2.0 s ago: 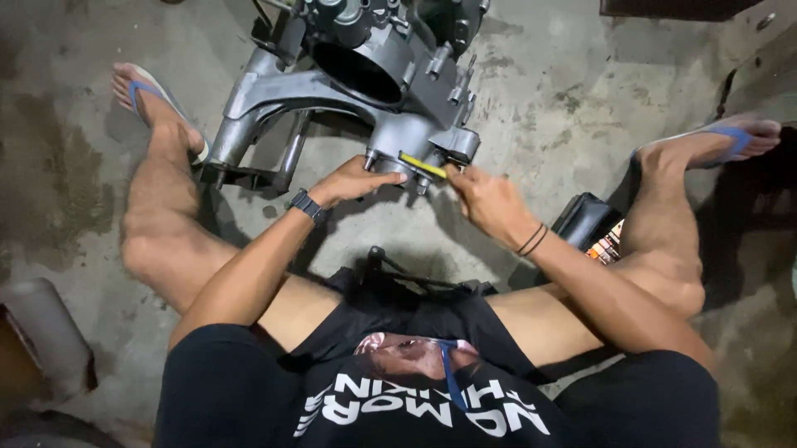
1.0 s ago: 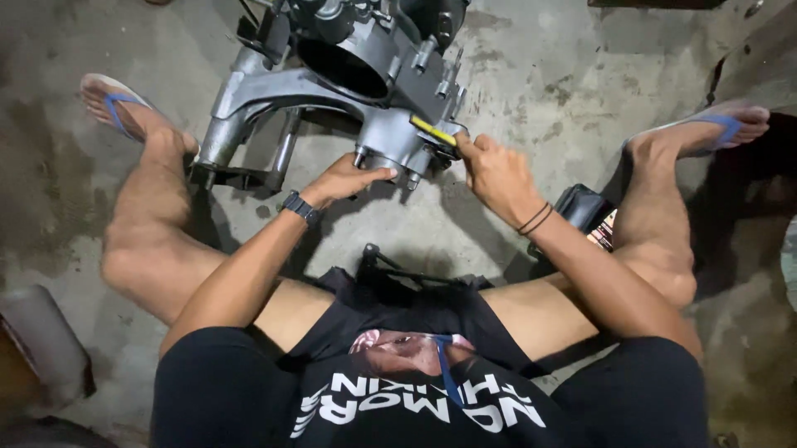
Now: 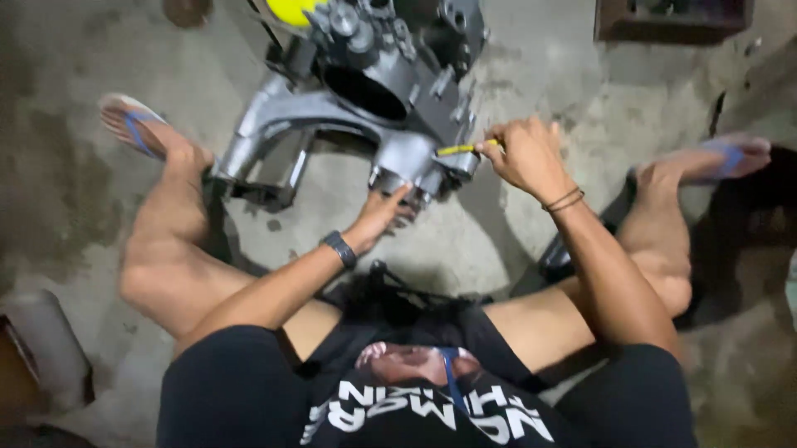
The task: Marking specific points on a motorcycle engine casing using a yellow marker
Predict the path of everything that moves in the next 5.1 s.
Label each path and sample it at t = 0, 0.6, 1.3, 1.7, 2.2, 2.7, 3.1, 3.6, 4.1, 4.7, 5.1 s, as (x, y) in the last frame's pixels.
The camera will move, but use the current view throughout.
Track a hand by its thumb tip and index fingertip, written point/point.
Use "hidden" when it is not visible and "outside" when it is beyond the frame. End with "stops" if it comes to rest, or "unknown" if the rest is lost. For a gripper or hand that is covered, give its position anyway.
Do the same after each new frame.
yellow-handled brush: (466, 148) (464, 157) (473, 138) (463, 149) (478, 137) (471, 140) (477, 136) (466, 143) (437, 161) (429, 182) (406, 189)
left hand: (409, 185)/(402, 195) (413, 187)/(409, 191) (415, 189)/(408, 198) (415, 187)/(410, 195) (415, 189)/(410, 195) (415, 189)/(406, 198) (414, 189)/(409, 194) (418, 196)/(404, 201) (422, 199)/(404, 205) (388, 222)/(385, 221) (356, 183)/(351, 191)
right hand: (481, 146)/(490, 150) (474, 153)/(482, 157) (484, 135)/(490, 133) (467, 149)/(477, 141) (489, 135)/(496, 134) (477, 135)/(482, 133) (488, 133)/(496, 128) (476, 142)/(481, 138) (452, 164)/(459, 159) (462, 200)/(442, 189) (446, 196)/(424, 192)

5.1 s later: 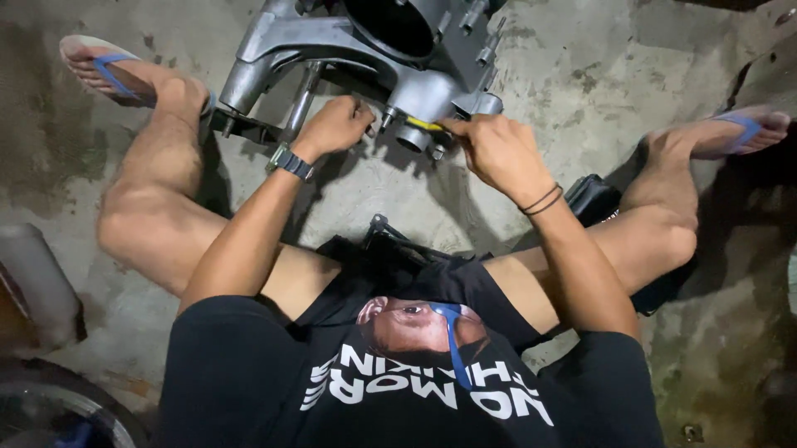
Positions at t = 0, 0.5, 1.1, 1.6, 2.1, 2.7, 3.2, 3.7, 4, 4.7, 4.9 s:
yellow-handled brush: (427, 124) (410, 124) (423, 147) (422, 149) (401, 121) (410, 127) (417, 132) (425, 130) (449, 94) (438, 85) (414, 94)
left hand: (369, 117)/(362, 126) (410, 72)/(407, 106) (417, 81)/(422, 92) (418, 81)/(423, 91) (418, 81)/(424, 95) (412, 92)/(410, 108) (422, 83)/(413, 104) (410, 65)/(423, 96) (393, 64)/(411, 82) (373, 121)/(365, 135) (388, 118)/(368, 115)
right hand: (470, 134)/(445, 130) (456, 136)/(425, 121) (454, 168)/(434, 144) (456, 166)/(434, 147) (431, 107)/(436, 118) (417, 100)/(420, 112) (445, 156)/(427, 131) (458, 149)/(440, 129) (465, 105)/(465, 88) (469, 112)/(452, 104) (446, 123)/(429, 111)

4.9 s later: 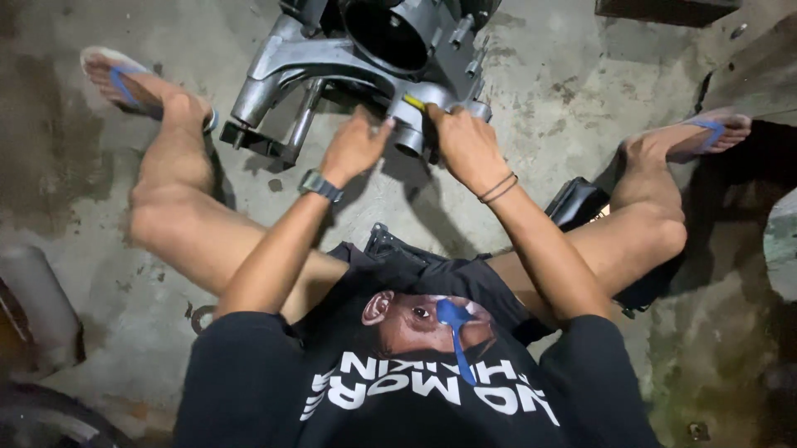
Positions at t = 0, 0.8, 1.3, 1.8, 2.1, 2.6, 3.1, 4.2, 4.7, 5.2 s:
yellow-handled brush: (416, 103) (341, 50) (345, 51) (355, 61) (340, 41) (430, 118) (460, 26) (439, 30) (427, 43) (459, 49)
left hand: (393, 126)/(373, 126) (402, 126)/(396, 113) (391, 136)/(381, 122) (403, 121)/(388, 108) (416, 117)/(398, 106) (426, 124)/(404, 115) (426, 122)/(417, 115) (420, 122)/(416, 120) (418, 124)/(415, 121) (424, 123)/(416, 119)
right hand: (446, 128)/(429, 119) (365, 71)/(360, 62) (366, 71)/(362, 63) (375, 85)/(371, 86) (348, 59)/(348, 58) (457, 143)/(453, 139) (469, 53)/(470, 60) (447, 57)/(452, 59) (436, 72)/(443, 79) (467, 70)/(471, 76)

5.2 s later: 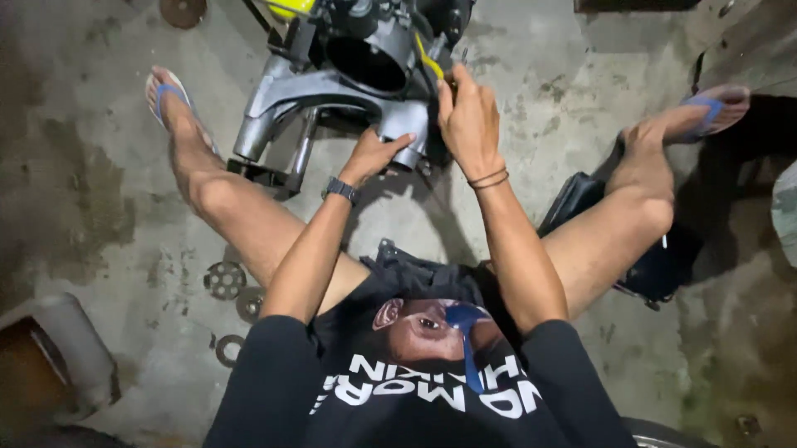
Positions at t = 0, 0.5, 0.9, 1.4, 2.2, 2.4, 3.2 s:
yellow-handled brush: (431, 63) (437, 124) (440, 115) (415, 140) (442, 114) (435, 120) (451, 109)
left hand: (413, 136)/(405, 133) (418, 139)/(398, 134) (411, 151)/(381, 145) (415, 199)/(383, 185) (260, 10)/(346, 38) outside/(353, 7) (380, 6)/outside
right hand: (441, 82)/(446, 86) (453, 144)/(460, 142) (453, 126)/(464, 129) (426, 134)/(445, 134) (452, 110)/(470, 113) (441, 111)/(464, 117) (461, 101)/(489, 101)

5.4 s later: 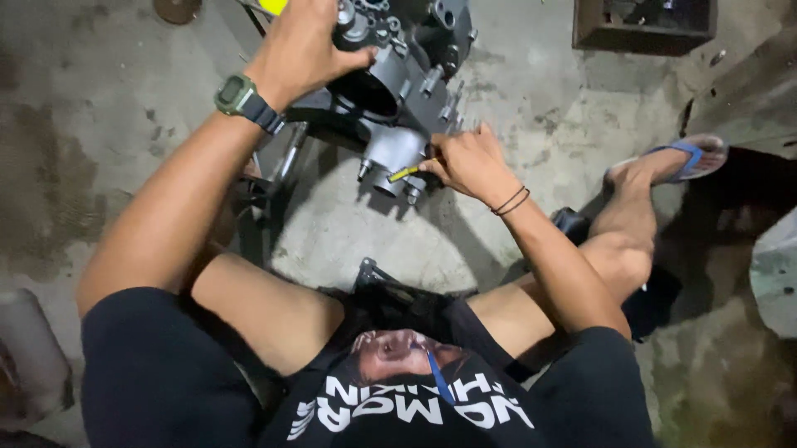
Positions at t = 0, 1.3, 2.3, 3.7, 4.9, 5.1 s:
yellow-handled brush: (407, 172) (416, 163) (409, 154) (388, 161) (405, 167) (426, 141)
right hand: (420, 166)/(440, 158) (406, 167)/(440, 158) (416, 149)/(436, 150) (401, 169)/(403, 166) (429, 180)/(421, 168) (426, 149)/(444, 149)

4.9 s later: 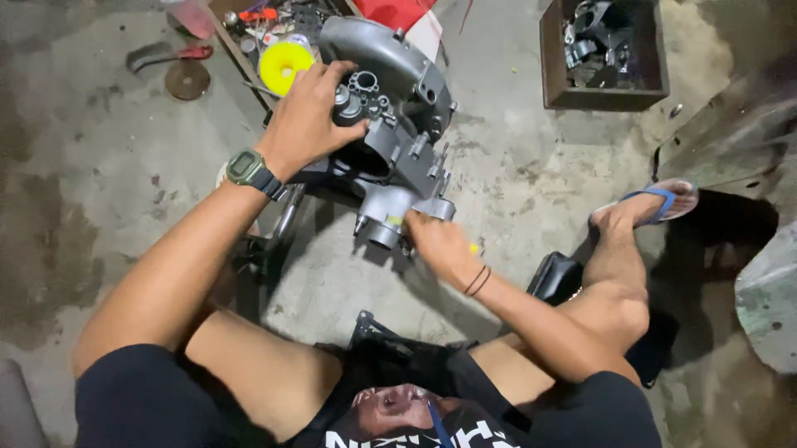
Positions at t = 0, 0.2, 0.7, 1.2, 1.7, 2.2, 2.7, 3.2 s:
yellow-handled brush: (400, 221) (418, 197) (401, 221) (421, 202) (417, 217) (417, 213) (424, 207) (420, 215)
left hand: (364, 125)/(353, 68) (365, 125)/(354, 68) (365, 126)/(354, 68) (365, 124)/(354, 67) (367, 123)/(355, 68) (369, 123)/(358, 66) (360, 136)/(335, 86) (359, 147)/(335, 80)
right hand: (422, 233)/(415, 222) (418, 205)/(435, 203) (411, 229)/(415, 221) (439, 211)/(438, 206) (418, 223)/(435, 226) (427, 224)/(433, 219) (433, 217)/(439, 217) (421, 223)/(434, 224)

